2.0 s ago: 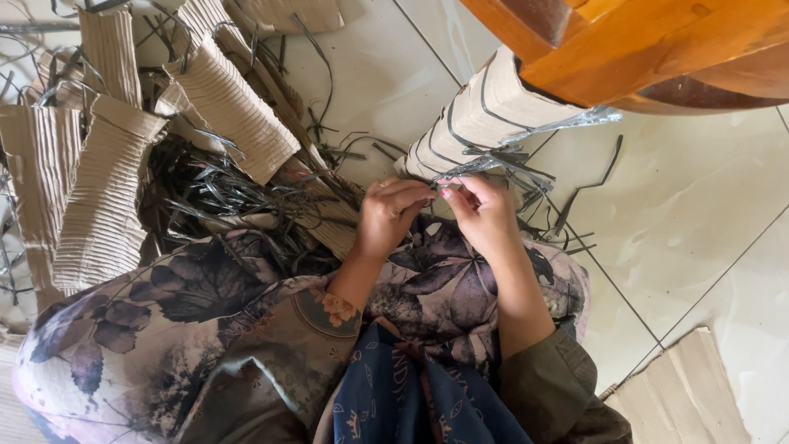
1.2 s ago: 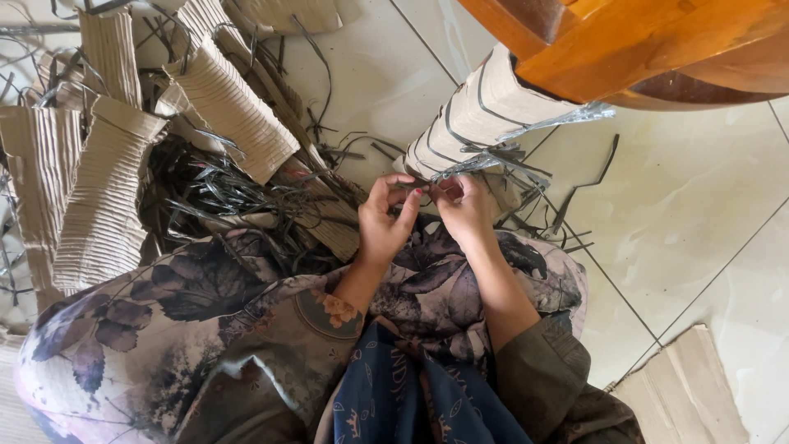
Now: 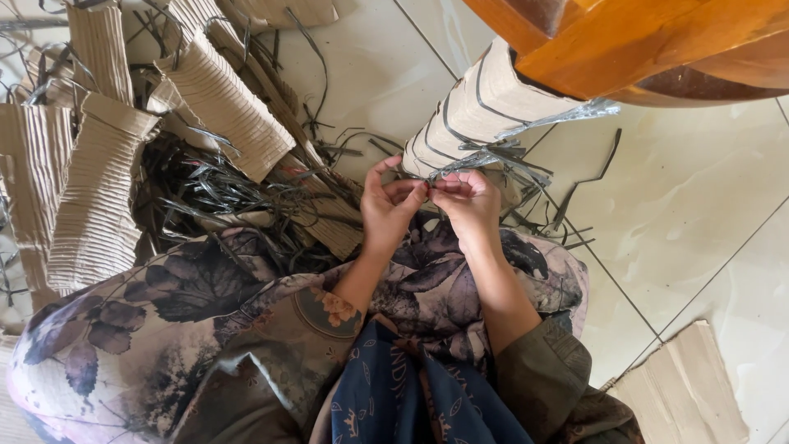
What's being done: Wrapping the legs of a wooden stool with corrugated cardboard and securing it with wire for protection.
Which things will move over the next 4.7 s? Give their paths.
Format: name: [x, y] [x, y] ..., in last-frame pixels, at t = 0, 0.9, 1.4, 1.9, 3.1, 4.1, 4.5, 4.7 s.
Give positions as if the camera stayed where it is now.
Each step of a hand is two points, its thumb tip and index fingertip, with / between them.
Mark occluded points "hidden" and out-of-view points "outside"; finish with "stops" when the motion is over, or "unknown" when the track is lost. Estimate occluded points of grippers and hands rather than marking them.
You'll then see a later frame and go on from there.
black tie strip: [429, 181] [428, 192] [428, 197] [471, 170] [462, 160] stops
left hand: [423, 187]/[399, 159] [415, 189]/[425, 183] [410, 185]/[412, 177] [446, 238]/[451, 219] [438, 234]/[446, 205] [461, 257]/[477, 257] [488, 264]/[494, 199] [474, 292]/[474, 226]
right hand: [430, 192]/[444, 179] [429, 205]/[440, 179] [453, 195]/[458, 183] [506, 206]/[495, 199] [480, 242]/[475, 238] [481, 181]/[483, 189] [474, 245]/[471, 243] [420, 264]/[428, 263]

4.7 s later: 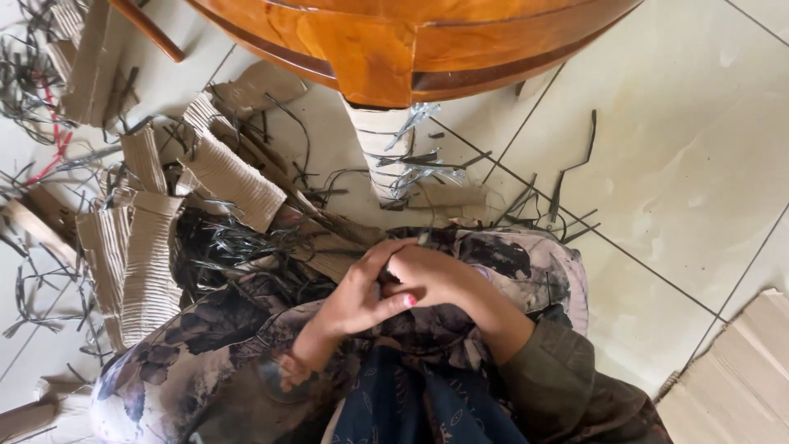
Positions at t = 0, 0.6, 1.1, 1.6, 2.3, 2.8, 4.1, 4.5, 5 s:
round wooden stool: [401, 49] [401, 49] [401, 49] outside outside outside [435, 33] [434, 32] [477, 27]
left hand: [420, 303]/[412, 244] [316, 255]/[309, 270] [308, 236]/[268, 190] [309, 236]/[294, 198] [304, 219]/[295, 189] [304, 211]/[265, 166] [369, 166]/[320, 116] [401, 209]/[340, 166] [405, 212]/[361, 168]
right hand: [383, 289]/[398, 288] [343, 256]/[354, 249] [334, 201]/[299, 119] [238, 128]/[245, 10] [443, 121]/[417, 112] [601, 136]/[571, 115] [659, 201]/[612, 218] [725, 160]/[640, 187] [563, 220]/[569, 165]

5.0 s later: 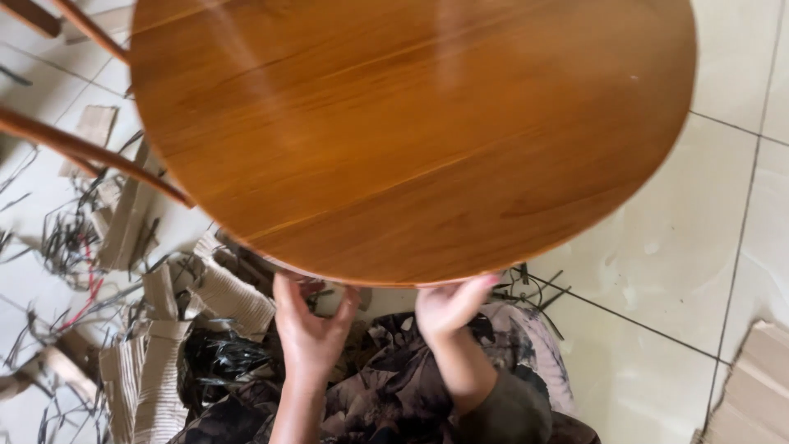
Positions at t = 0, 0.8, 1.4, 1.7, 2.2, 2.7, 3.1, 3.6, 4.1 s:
round wooden stool: [413, 130] [473, 114] [463, 106] [443, 100] [432, 95] [455, 95] stops
left hand: [356, 287]/[313, 258] [221, 223]/[262, 200] [223, 171]/[263, 148] [232, 186]/[266, 159] [230, 200]/[261, 170] [271, 345]/[264, 329] [304, 366]/[294, 341] [298, 360]/[295, 334] [285, 361]/[291, 335]
right hand: [489, 281]/[491, 232] [414, 263]/[400, 245] [444, 258]/[421, 275] [463, 229]/[432, 269] [452, 233]/[434, 270] [402, 274]/[427, 263] [319, 339]/[322, 326] [314, 327]/[300, 302] [332, 313]/[328, 292]

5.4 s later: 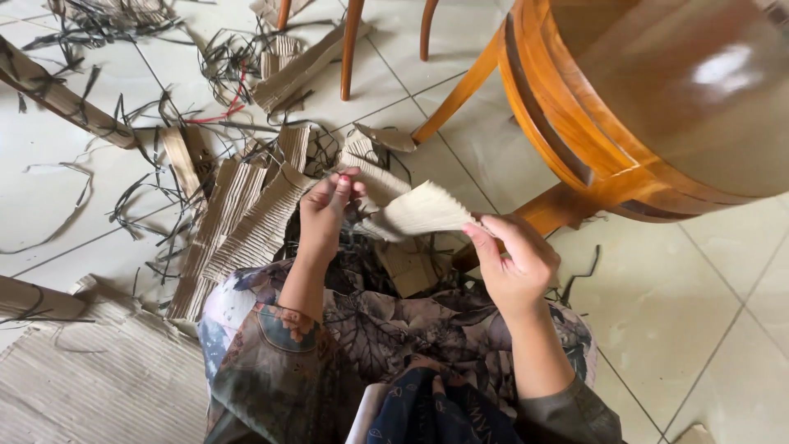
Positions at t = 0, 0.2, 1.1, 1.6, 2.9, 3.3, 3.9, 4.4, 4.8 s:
long corrugated cardboard strip: [417, 212] [409, 239] [503, 334] [584, 289] [501, 289] [501, 289] [517, 272] [575, 245] [566, 251]
black tie strip: [345, 185] [332, 192] [342, 238] [411, 256] [474, 323] [456, 284] [554, 274] [609, 277] [610, 264]
left hand: [343, 175]/[354, 166] [323, 186]/[338, 178] [335, 230]/[339, 222] [409, 240]/[413, 240] [476, 322]/[467, 317] [459, 271]/[449, 274] [507, 264]/[508, 274] [552, 260]/[552, 220] [539, 261]/[542, 226]
right hand: [469, 220]/[476, 221] [457, 243]/[468, 244] [648, 317]/[650, 319] [670, 300]/[697, 305] [492, 281]/[496, 273] [476, 290]/[481, 280] [535, 279]/[539, 293] [595, 256]/[598, 255] [584, 252]/[581, 262]

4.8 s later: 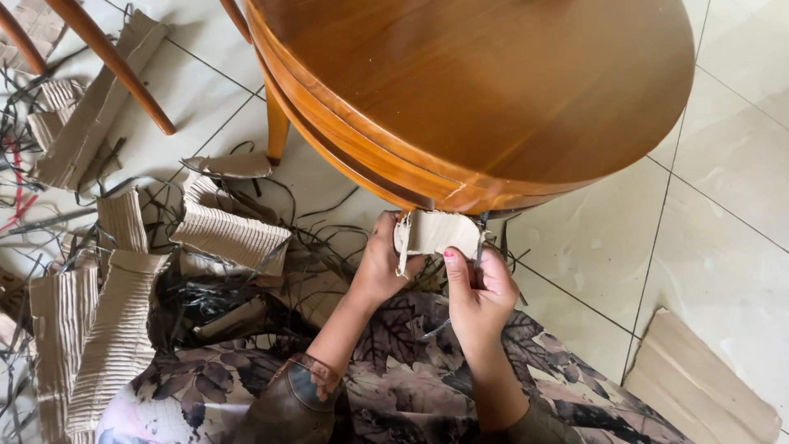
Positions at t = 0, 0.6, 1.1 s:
long corrugated cardboard strip: [440, 236] [446, 249] [452, 251]
black tie strip: [478, 247] [492, 246] [502, 232]
right hand: [447, 246]/[451, 258] [440, 245]/[459, 268] [473, 259]/[503, 252]

